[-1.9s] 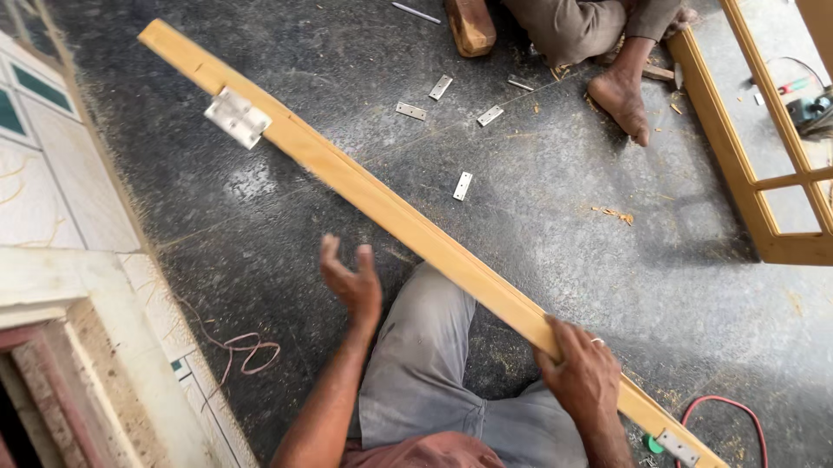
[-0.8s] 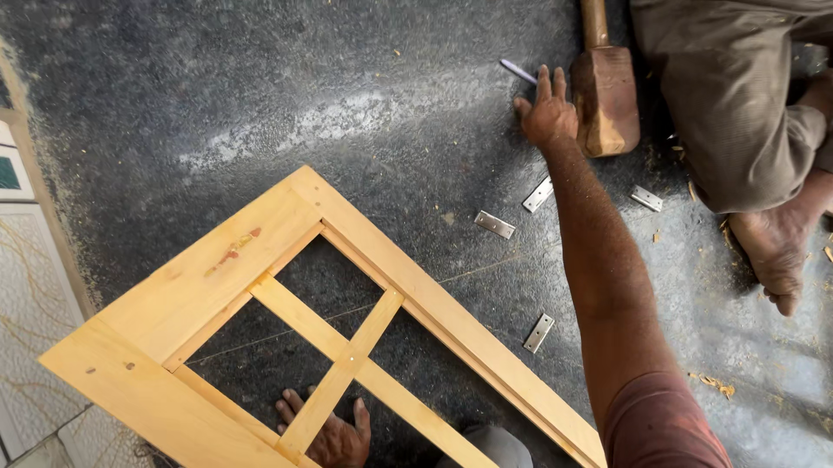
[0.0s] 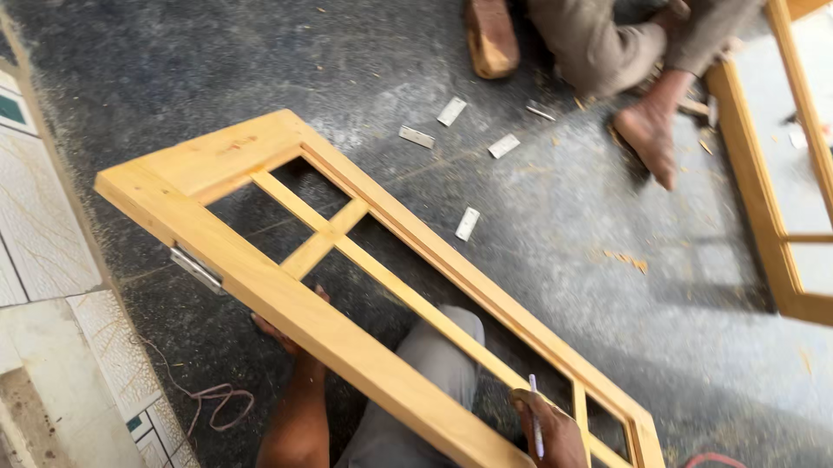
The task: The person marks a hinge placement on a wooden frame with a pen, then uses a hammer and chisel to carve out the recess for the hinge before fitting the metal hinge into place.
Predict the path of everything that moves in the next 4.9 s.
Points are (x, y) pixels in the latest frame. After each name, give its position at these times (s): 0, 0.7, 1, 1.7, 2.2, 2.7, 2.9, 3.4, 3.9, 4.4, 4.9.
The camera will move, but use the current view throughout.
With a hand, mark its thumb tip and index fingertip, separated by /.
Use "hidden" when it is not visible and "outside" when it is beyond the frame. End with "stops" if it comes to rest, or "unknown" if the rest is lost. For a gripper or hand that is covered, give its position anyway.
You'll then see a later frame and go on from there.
wooden window frame: (397, 299) (456, 401) (472, 398) (532, 446) (543, 443) (540, 442) (539, 439) (534, 439) (528, 441) (532, 439) (536, 441)
light purple pen: (535, 416) outside outside outside outside outside outside outside outside outside outside
left hand: (320, 291)/(279, 282) (410, 418)/(426, 395) (438, 409)/(457, 392) outside outside outside outside outside outside outside outside
right hand: (520, 404)/(519, 391) outside/(484, 459) outside outside outside outside outside outside outside outside outside

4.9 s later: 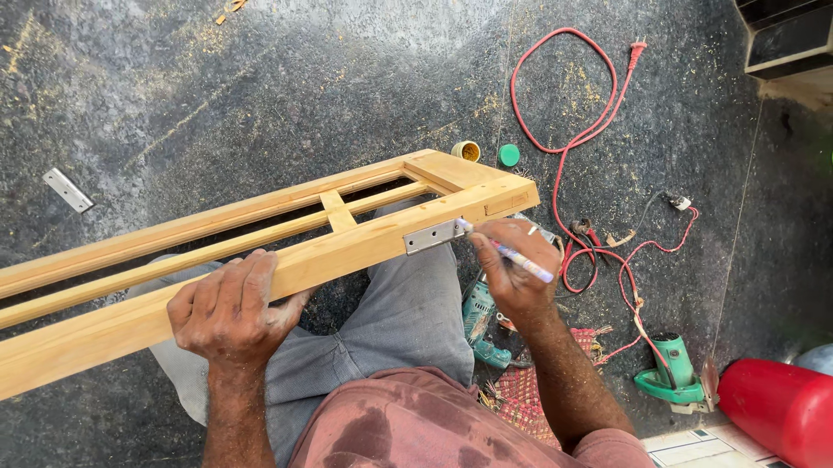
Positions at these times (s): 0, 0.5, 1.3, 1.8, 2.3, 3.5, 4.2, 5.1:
wooden window frame: (208, 257) (208, 267) (166, 300) (161, 298) (147, 308) (146, 297) (131, 305) (71, 431)
light purple pen: (506, 252) (514, 248) (452, 271) (458, 265) (461, 255) (454, 241) (456, 230) (429, 234)
left hand: (311, 271)/(267, 260) (311, 272)/(266, 262) (323, 260)/(277, 249) (319, 258)/(272, 245) (317, 251)/(270, 239) (308, 236)/(256, 221) (304, 226)/(251, 213) (323, 252)/(277, 235)
right hand: (474, 239)/(476, 233) (484, 238)/(485, 227) (425, 257)/(424, 246) (429, 252)/(426, 241) (434, 247)/(428, 237) (428, 230)/(424, 218) (429, 216)/(422, 203) (418, 225)/(416, 220)

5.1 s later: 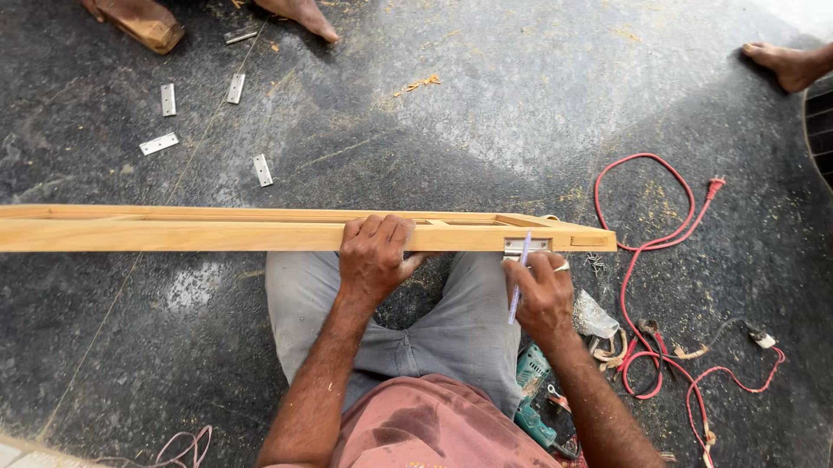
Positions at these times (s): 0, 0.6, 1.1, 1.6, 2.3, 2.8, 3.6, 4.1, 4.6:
wooden window frame: (293, 229) (299, 226) (306, 208) (311, 147) (454, 177) stops
light purple pen: (519, 277) (521, 260) (608, 337) (613, 345) (642, 143) (627, 145) outside outside hidden
left hand: (433, 253)/(408, 226) (406, 245)/(422, 226) (402, 211)/(419, 185) (411, 185)/(420, 149) (478, 133)/(460, 103) (495, 48)/(479, 30) outside outside outside
right hand: (510, 268)/(509, 261) (510, 262)/(514, 241) (593, 329)/(600, 312) (603, 337)/(607, 325) (633, 142)/(636, 127) (611, 145)/(625, 129) outside outside unknown

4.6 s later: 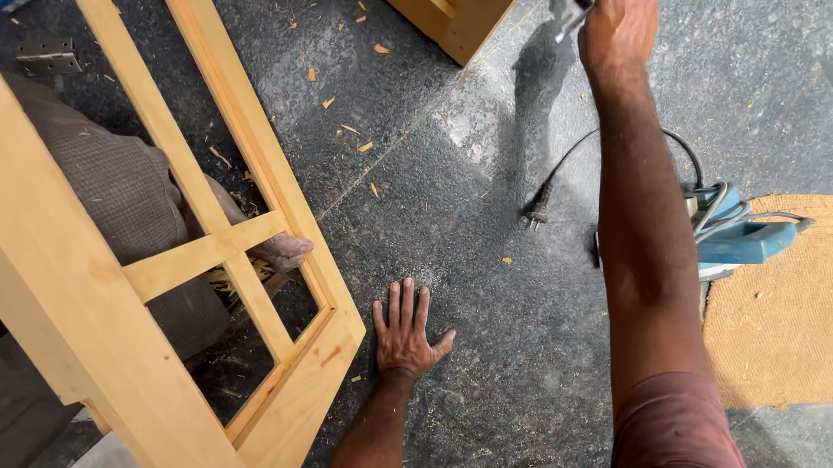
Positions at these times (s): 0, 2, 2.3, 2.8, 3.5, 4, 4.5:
hammer with wooden handle: (198, 234) (198, 234) (198, 234) (198, 234) (198, 234) (198, 234) (310, 165)

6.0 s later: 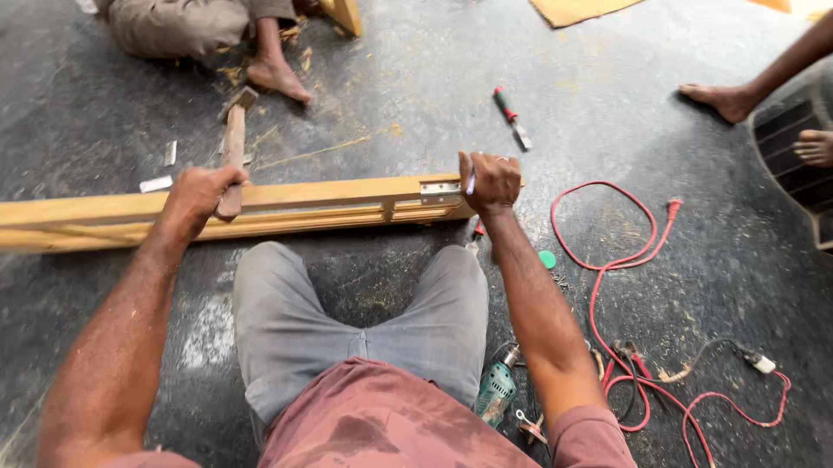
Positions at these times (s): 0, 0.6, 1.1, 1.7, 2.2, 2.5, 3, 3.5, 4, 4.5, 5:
wooden window frame: (241, 211) (243, 208) (250, 254) stops
light purple pen: (471, 179) (457, 188) (462, 196) hidden hidden hidden hidden hidden hidden hidden hidden
wide chisel with green and red handle: (479, 231) (479, 231) (479, 231) (479, 231) (479, 231) (479, 231) (496, 252) (517, 214) (382, 193) (374, 101) (425, 108)
hammer with wooden handle: (236, 149) (276, 95) (373, 93) (359, 66) (441, 79) (541, 169) (502, 210) (545, 164) (367, 148) (453, 168) (454, 136)
left hand: (234, 174)/(237, 181) (268, 131)/(282, 150) (360, 143)/(370, 159) (359, 129)/(365, 142) (371, 163)/(377, 176) (374, 160)/(380, 176) (391, 193)/(375, 195) (396, 184)/(395, 175) (406, 227)/(420, 209) (386, 101)/(403, 118) (434, 102)/(447, 114)
right hand: (461, 148)/(471, 166) (446, 158)/(460, 184) (452, 174)/(452, 170) (501, 209)/(500, 204) (424, 128)/(443, 100) (527, 202)/(541, 191) (501, 237)/(516, 233) (536, 216)/(543, 189) (391, 178)/(398, 157) (457, 203)/(463, 182) (457, 195)/(465, 167)

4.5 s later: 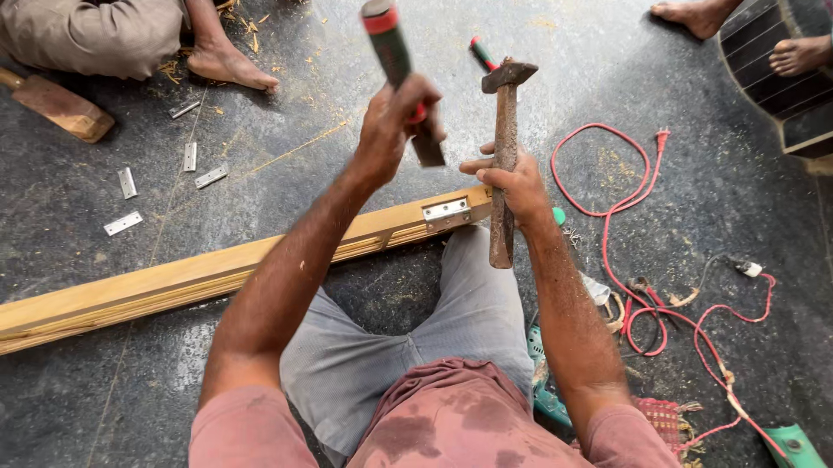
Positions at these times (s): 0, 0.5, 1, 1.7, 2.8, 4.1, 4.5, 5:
wide chisel with green and red handle: (405, 88) (452, 81) (442, 80) (453, 109) (456, 118) (474, 108) (474, 112) (475, 115)
hammer with wooden handle: (505, 156) (498, 144) (538, 179) (517, 340) (516, 343) (617, 159) (691, 168) (668, 157)
left hand: (415, 85)/(429, 99) (458, 76)/(468, 84) (468, 88)/(458, 104) (472, 97)/(469, 126) (478, 111)/(476, 136) (501, 137)/(498, 139) (501, 140)/(498, 139) (503, 145)/(503, 137)
right hand: (484, 176)/(484, 152) (481, 167)/(483, 136) (505, 206)/(527, 173) (508, 356)/(518, 346) (507, 358)/(516, 356) (620, 216)/(619, 200) (641, 214)/(643, 204) (621, 214)/(617, 200)

